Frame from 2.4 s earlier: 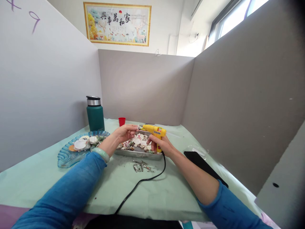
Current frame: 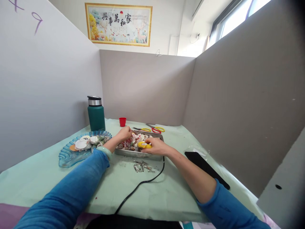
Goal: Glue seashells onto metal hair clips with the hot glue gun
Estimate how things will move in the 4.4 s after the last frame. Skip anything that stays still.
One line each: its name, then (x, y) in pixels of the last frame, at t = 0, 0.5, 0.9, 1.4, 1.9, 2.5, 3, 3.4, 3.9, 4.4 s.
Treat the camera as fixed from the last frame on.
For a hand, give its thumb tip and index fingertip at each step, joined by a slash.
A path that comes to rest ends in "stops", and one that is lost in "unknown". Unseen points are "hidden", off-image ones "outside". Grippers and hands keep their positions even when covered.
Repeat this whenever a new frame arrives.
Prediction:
metal hair clip with seashell: (132, 130) (147, 130) (149, 131) stops
left hand: (133, 135)/(131, 132) (149, 127)/(146, 127) (147, 128)/(146, 128) (147, 131)/(147, 132) (147, 132)/(148, 133) (147, 133)/(148, 135) (147, 131)/(150, 127) (151, 134)/(149, 132) (151, 134)/(147, 135) (149, 133)/(147, 134)
right hand: (142, 152)/(145, 147) (149, 133)/(147, 132) (150, 136)/(149, 130) (152, 131)/(152, 133) (151, 134)/(151, 132) (151, 134)/(151, 134) (152, 133)/(152, 131) (151, 135)/(153, 131) (151, 137)/(151, 133) (151, 134)/(152, 133)

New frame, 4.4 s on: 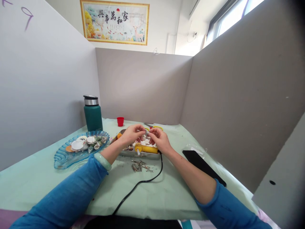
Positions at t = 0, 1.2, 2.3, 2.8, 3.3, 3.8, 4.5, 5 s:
yellow hot glue gun: (144, 149) (144, 149) (144, 149) (144, 149) (144, 149) (144, 149) (143, 149) (152, 129)
metal hair clip with seashell: (147, 132) (147, 132) (148, 133) (148, 133) (148, 132) (147, 132) (115, 124) (95, 133)
left hand: (147, 132)/(144, 133) (146, 132)/(145, 132) (147, 133)/(145, 131) (146, 133)/(146, 133) (147, 134)/(147, 130) (146, 132)/(146, 134) (116, 125)/(115, 126) (93, 133)/(95, 132)
right hand: (149, 133)/(149, 133) (148, 134)/(150, 135) (148, 136)/(149, 132) (148, 135)/(149, 134) (149, 135)/(150, 132) (149, 136)/(148, 133) (143, 150)/(146, 147) (149, 133)/(151, 133)

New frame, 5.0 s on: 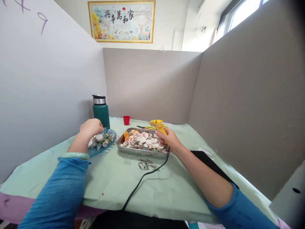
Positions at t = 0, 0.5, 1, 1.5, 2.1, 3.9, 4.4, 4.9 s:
yellow hot glue gun: (160, 127) (162, 126) (167, 125) stops
left hand: (101, 131)/(103, 130) (107, 123)/(106, 124) (142, 135)/(142, 135) (143, 145)/(151, 138) (137, 140)/(138, 138) (140, 140)/(143, 139) (132, 148)/(140, 137) (153, 135)/(153, 132)
right hand: (156, 131)/(158, 132) (158, 130)/(160, 134) (161, 129)/(162, 129) stops

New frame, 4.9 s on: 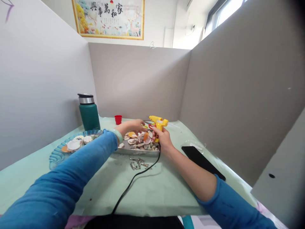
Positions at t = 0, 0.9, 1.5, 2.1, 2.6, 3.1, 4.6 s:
small white seashell: hidden hidden (145, 133) (147, 134) (136, 126) (135, 129) (138, 136)
left hand: (145, 134)/(145, 131) (135, 141)/(137, 138) (142, 132)/(144, 130) (148, 134)/(147, 133) (138, 126)/(135, 125) (136, 130)/(134, 130) (138, 138)/(140, 134)
right hand: (153, 127)/(154, 127) (154, 127)/(155, 127) (148, 130)/(150, 129) (148, 132)/(150, 130) (152, 128)/(154, 127) (151, 129)/(153, 130) (150, 130)/(151, 131)

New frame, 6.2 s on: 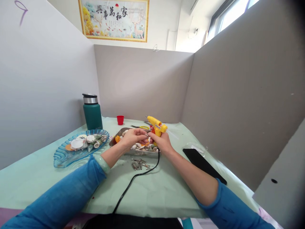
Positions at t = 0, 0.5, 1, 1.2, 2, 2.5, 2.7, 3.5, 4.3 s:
yellow hot glue gun: (158, 125) (156, 127) (152, 131) stops
small white seashell: (148, 135) (137, 126) (134, 126) stops
left hand: (150, 137)/(147, 136) (139, 127)/(137, 126) (136, 128)/(136, 125) stops
right hand: (149, 133)/(151, 129) (149, 132)/(149, 131) (146, 135)/(145, 138) (146, 135)/(148, 142) stops

